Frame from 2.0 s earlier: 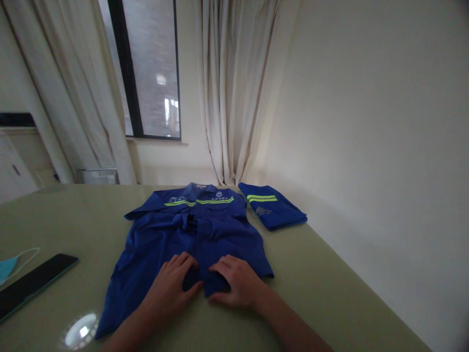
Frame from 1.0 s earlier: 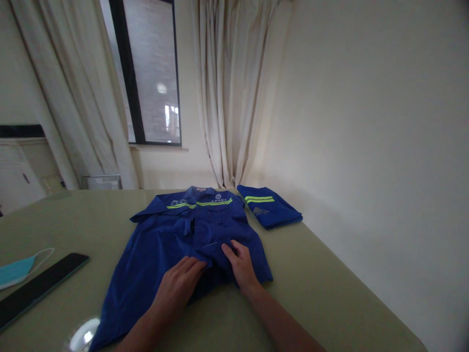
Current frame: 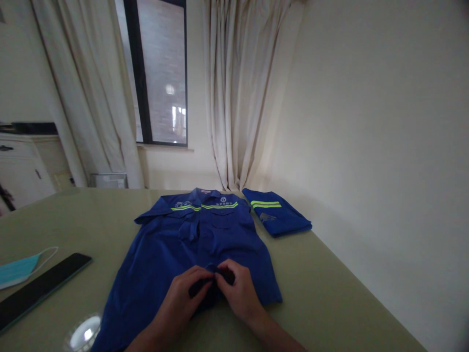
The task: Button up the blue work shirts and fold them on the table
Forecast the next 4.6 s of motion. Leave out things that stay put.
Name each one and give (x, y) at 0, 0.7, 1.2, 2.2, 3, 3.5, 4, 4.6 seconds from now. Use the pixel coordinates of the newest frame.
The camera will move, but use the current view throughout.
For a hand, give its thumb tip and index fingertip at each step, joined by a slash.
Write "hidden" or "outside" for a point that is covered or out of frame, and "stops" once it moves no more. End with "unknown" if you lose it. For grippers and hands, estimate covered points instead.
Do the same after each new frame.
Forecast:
blue work shirt with neon stripes: (201, 250) (201, 252) (200, 253) (202, 254) (204, 258) (206, 261) stops
left hand: (211, 283)/(217, 280) (205, 283)/(213, 277) (202, 286)/(213, 281) (212, 297)/(221, 287) (193, 285)/(204, 270) (195, 270)/(204, 264) (206, 288)/(213, 286) (206, 282)/(211, 286)

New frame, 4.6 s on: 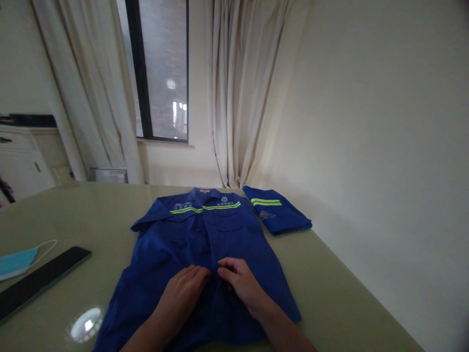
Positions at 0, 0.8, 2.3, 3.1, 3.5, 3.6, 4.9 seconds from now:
left hand: (204, 278)/(210, 282) (207, 278)/(210, 282) (212, 276)/(216, 279) (195, 250)/(200, 242) (201, 248)/(207, 246) stops
right hand: (216, 270)/(215, 266) (215, 278)/(216, 278) (216, 269)/(217, 275) (202, 251)/(206, 240) (210, 249)/(208, 238) (214, 242)/(211, 232) (217, 240)/(213, 241)

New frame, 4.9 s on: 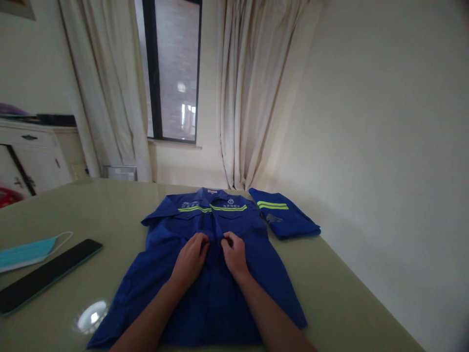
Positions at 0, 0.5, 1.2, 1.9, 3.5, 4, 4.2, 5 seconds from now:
left hand: (207, 243)/(210, 244) (208, 246)/(213, 249) (206, 246)/(210, 246) (210, 243)/(210, 240) (205, 236)/(204, 236) (206, 237)/(206, 236) (206, 235)/(211, 237) (208, 234)/(213, 236)
right hand: (223, 240)/(219, 241) (215, 245)/(214, 245) (213, 246)/(209, 249) (213, 245)/(213, 245) (219, 227)/(215, 226) (217, 227)/(213, 226) (209, 234)/(210, 228) (214, 235)/(212, 235)

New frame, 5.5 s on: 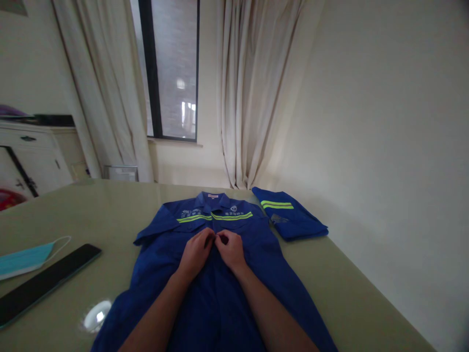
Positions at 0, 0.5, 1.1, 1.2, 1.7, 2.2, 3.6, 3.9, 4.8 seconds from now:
blue work shirt with neon stripes: (213, 272) (214, 272) (214, 274) (215, 276) (212, 284) (213, 279) (213, 282) (212, 283) (212, 288)
left hand: (211, 238)/(215, 240) (213, 237)/(213, 235) (213, 241)/(217, 240) (212, 239)/(214, 237) (204, 272)/(212, 255) (212, 236)/(214, 239) (213, 234)/(214, 235) (212, 234)/(213, 236) (212, 240)/(217, 235)

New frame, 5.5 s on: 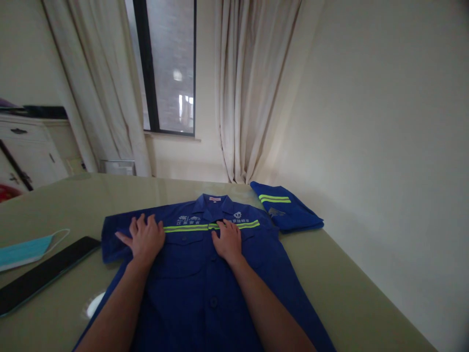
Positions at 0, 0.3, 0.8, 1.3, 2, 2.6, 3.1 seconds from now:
blue work shirt with neon stripes: (210, 275) (210, 272) (206, 277) (201, 275) (199, 274) (200, 272) (203, 270)
left hand: (160, 221)/(155, 216) (202, 244)/(201, 235) (218, 282)/(219, 253) (241, 268)/(237, 245) (241, 274)/(237, 249) (246, 261)/(246, 247) (136, 241)/(130, 242)
right hand: (214, 231)/(216, 223) (215, 224)/(216, 217) (238, 217)/(236, 211) (263, 228)/(262, 224) (248, 246)/(241, 240) (272, 248)/(261, 232) (240, 244)/(244, 228)

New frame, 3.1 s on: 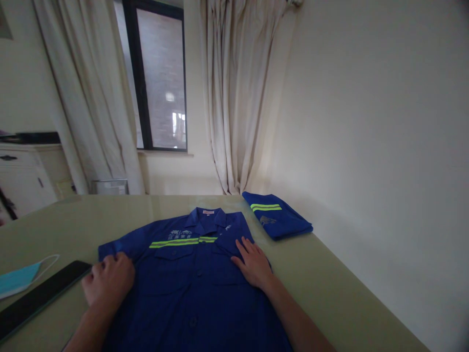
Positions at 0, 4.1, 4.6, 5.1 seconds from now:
blue work shirt with neon stripes: (196, 286) (210, 280) (189, 241) (223, 273)
left hand: (127, 261)/(121, 262) (156, 264)/(161, 263) (225, 190)/(233, 195) (215, 252)/(212, 237)
right hand: (233, 255)/(236, 239) (209, 281)/(213, 262) (250, 205)/(226, 204) (254, 248)/(255, 236)

